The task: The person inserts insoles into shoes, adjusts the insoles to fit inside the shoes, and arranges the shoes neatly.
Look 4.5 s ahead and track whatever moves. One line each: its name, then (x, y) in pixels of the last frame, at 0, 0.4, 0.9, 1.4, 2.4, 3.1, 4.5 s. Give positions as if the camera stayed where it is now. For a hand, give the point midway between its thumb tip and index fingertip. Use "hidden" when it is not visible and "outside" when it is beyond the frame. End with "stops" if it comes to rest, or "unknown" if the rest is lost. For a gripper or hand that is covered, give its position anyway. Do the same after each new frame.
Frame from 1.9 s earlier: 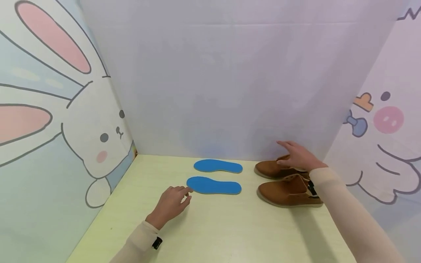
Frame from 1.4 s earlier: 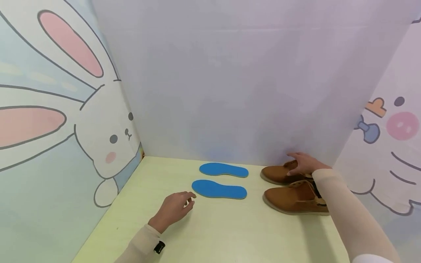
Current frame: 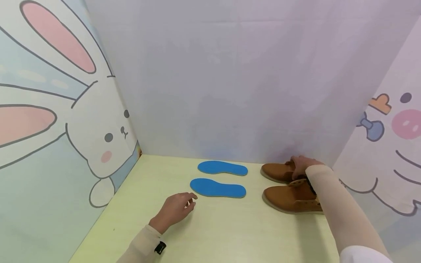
brown leather shoe: (288, 172) (285, 166) (269, 162) (244, 173) (225, 212) (226, 218) (229, 212)
left hand: (195, 205) (194, 204) (192, 204) (188, 204) (186, 202) (190, 203) (220, 197)
right hand: (294, 172) (289, 164) (274, 155) (253, 166) (231, 204) (228, 212) (245, 202)

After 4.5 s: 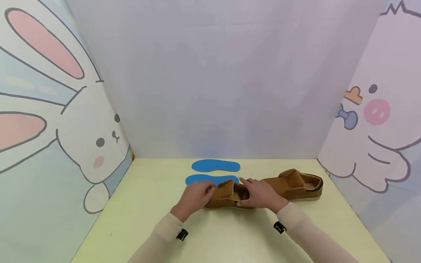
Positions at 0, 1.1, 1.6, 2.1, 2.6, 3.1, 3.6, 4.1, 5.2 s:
left hand: (215, 191) (218, 188) (205, 191) (204, 195) (218, 191) (223, 198) (224, 201) (224, 202) (226, 199)

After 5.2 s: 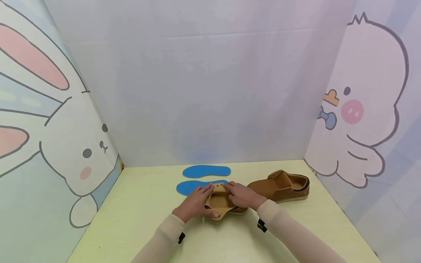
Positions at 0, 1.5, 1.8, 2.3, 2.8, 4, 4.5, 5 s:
blue insole: (207, 170) (207, 170) (206, 170) (211, 170) (224, 171) (226, 173) (226, 167) (224, 162)
right hand: (226, 192) (215, 175) (220, 174) (229, 178) (240, 177) (231, 179) (230, 172) (233, 167)

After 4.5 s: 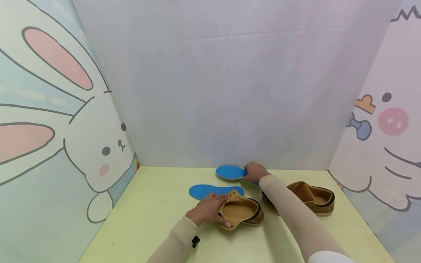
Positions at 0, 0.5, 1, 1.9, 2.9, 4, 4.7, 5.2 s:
brown leather shoe: (234, 210) (233, 211) (233, 211) (233, 212) (233, 217) stops
blue insole: (241, 173) (240, 168) (243, 173) (253, 193) (241, 201) (239, 202) (241, 204) (237, 205)
right hand: (245, 179) (248, 174) (256, 176) (269, 189) (254, 202) (252, 204) (251, 205) (248, 207)

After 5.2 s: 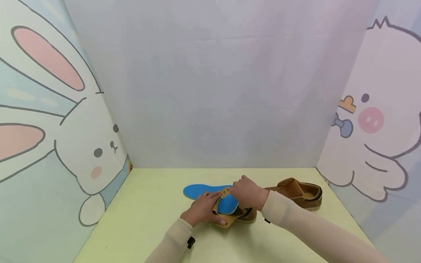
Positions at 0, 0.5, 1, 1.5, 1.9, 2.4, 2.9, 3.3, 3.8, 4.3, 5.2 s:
blue insole: (231, 202) (230, 204) (228, 205) (225, 206) (223, 206) (221, 207) (220, 208) (220, 209) (220, 209) (221, 207) (224, 208)
right hand: (241, 203) (241, 208) (239, 209) (234, 209) (231, 209) (228, 210) (225, 209) (224, 209) (226, 212) (226, 214) (229, 213)

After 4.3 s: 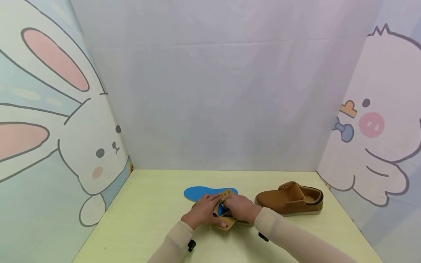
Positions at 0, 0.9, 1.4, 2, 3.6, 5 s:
right hand: (226, 216) (230, 216) (235, 220) (240, 216) (239, 220) unknown

